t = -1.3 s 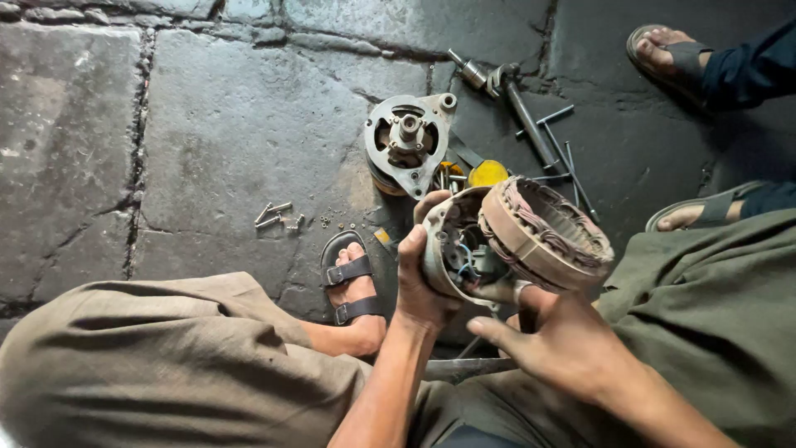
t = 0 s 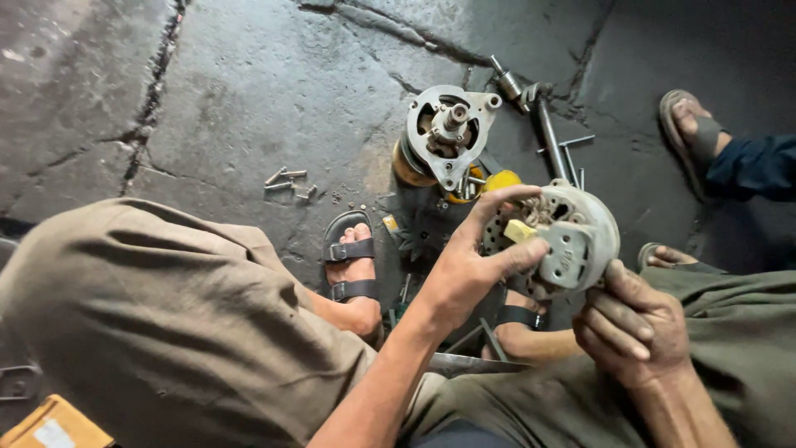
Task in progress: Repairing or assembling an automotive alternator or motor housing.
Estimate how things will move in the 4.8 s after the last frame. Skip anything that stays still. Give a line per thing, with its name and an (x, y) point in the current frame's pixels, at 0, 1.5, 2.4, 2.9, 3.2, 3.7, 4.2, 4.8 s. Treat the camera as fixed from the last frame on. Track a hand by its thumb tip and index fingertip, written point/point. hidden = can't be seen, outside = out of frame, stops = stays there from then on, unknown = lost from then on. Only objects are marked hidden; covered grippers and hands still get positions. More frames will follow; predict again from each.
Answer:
alternator rear housing with attached stator ring: (553, 243) (575, 255) (577, 257) (588, 264) (582, 258) (580, 255) (569, 258) (593, 301)
left hand: (544, 252)/(539, 197) (566, 288)/(564, 216) (569, 291)/(561, 220) (581, 309)/(575, 227) (577, 301)/(570, 223) (570, 295)/(560, 218) (513, 285)/(532, 199) (497, 234)/(539, 211)
right hand: (621, 261)/(617, 283) (684, 298)/(622, 250) (648, 311)/(625, 247) (656, 333)/(624, 269) (646, 321)/(616, 254) (665, 301)/(614, 237) (583, 321)/(602, 286) (561, 368)/(563, 327)

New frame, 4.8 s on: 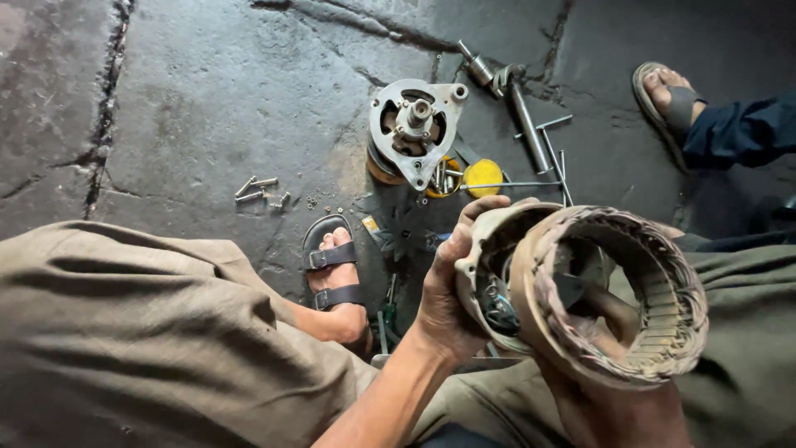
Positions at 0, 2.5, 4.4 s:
alternator rear housing with attached stator ring: (566, 286) (623, 287) (576, 277)
left hand: (459, 231)/(502, 200) (501, 245)/(532, 221) (469, 237)/(502, 220)

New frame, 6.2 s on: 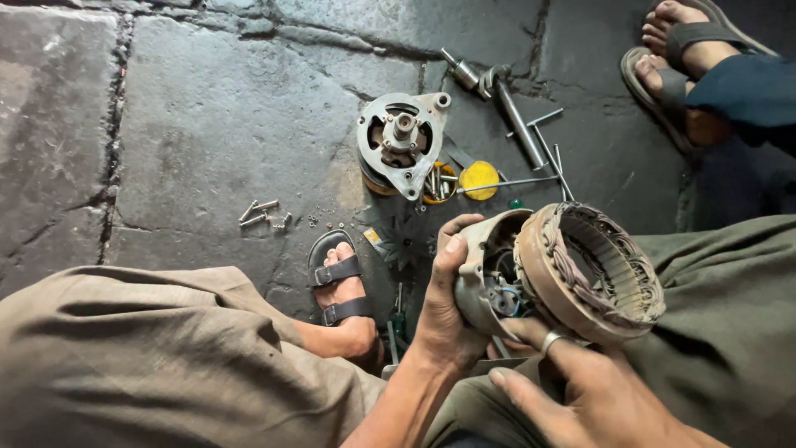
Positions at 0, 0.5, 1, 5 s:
alternator rear housing with attached stator ring: (547, 274) (547, 287) (549, 298) (533, 314)
left hand: (457, 243)/(477, 222) (457, 251)/(479, 224) (453, 244)/(482, 226) (458, 403)/(474, 294)

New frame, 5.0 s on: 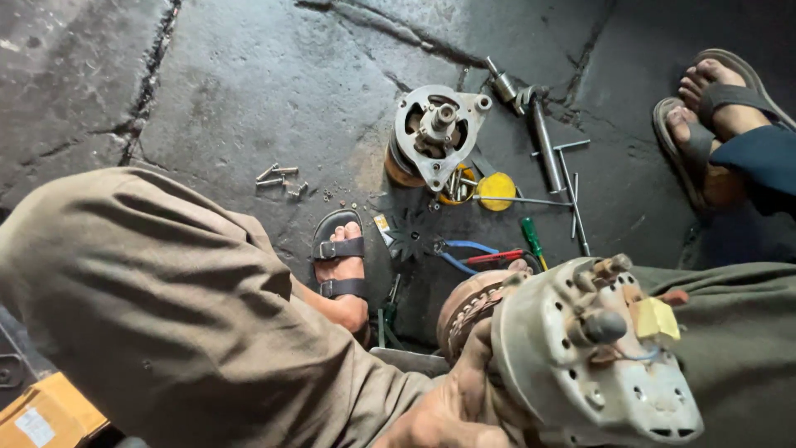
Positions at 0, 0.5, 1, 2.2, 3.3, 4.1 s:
alternator rear housing with attached stator ring: (585, 348) (573, 359) (542, 370) (474, 349) (459, 366) (470, 362)
left hand: (497, 422)/(519, 317) (522, 382)/(543, 323) (496, 399)/(511, 371) (439, 410)/(445, 354) (437, 427)/(446, 383) (424, 413)/(437, 383)

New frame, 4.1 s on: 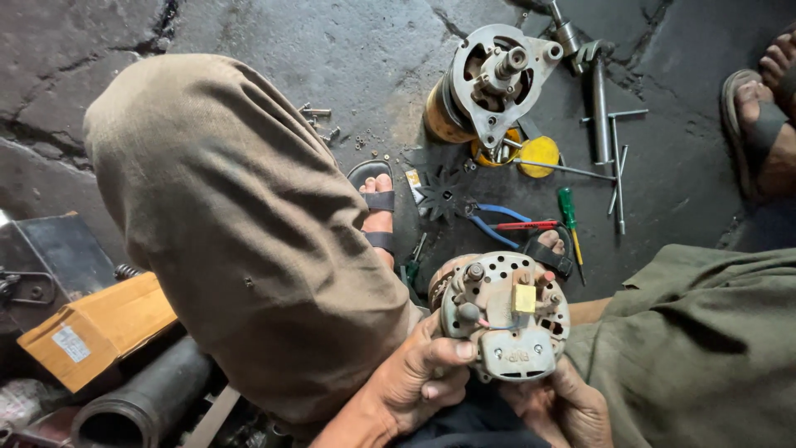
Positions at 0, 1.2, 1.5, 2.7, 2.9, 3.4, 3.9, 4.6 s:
alternator rear housing with attached stator ring: (502, 314) (514, 277) (486, 236) (288, 125) (278, 135) (278, 139) (282, 127) (319, 137)
small screw with washer: hidden hidden hidden hidden hidden hidden (412, 127) (393, 134)
left hand: (468, 350)/(477, 325) (484, 297)/(498, 283) (457, 265)/(467, 252) (283, 179)/(298, 165) (273, 185)/(292, 168) (274, 189)/(294, 176) (282, 174)/(287, 155) (324, 184)/(328, 162)
right hand: (561, 364)/(525, 331) (557, 318)/(528, 289) (531, 257)/(523, 232) (402, 149)/(401, 143) (398, 147)/(396, 141) (398, 155)/(392, 144) (414, 128)/(415, 124) (409, 143)/(415, 127)

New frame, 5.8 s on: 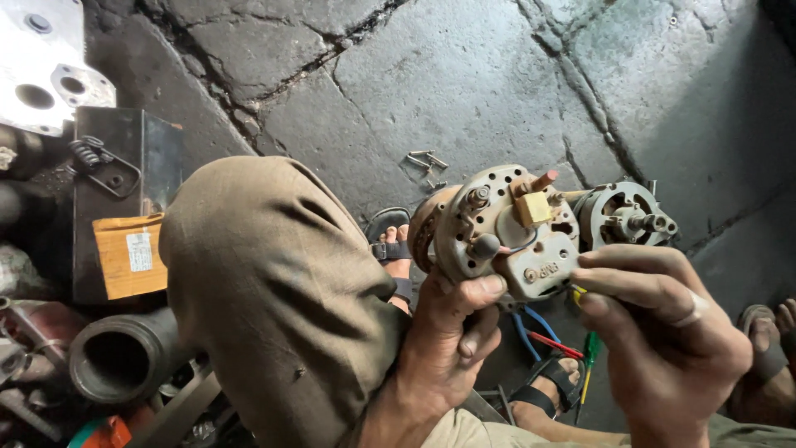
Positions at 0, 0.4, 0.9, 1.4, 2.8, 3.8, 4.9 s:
alternator rear housing with attached stator ring: (504, 236) (506, 238) (459, 239) (473, 250) (450, 302) (437, 293) (452, 301)
small screw with washer: (531, 275) (527, 278) (466, 270) (481, 279) (424, 344) (429, 328) (462, 336)
left hand: (495, 286)/(504, 261) (488, 286)/(498, 266) (440, 284)/(455, 290) (455, 294)/(456, 276) (402, 351)/(422, 340) (407, 329)/(416, 315) (436, 334)/(432, 308)
right hand: (567, 297)/(577, 272) (541, 304)/(553, 278) (510, 292)/(499, 272) (546, 292)/(549, 269) (539, 344)/(474, 312) (517, 249)/(498, 264) (478, 224)/(483, 221)

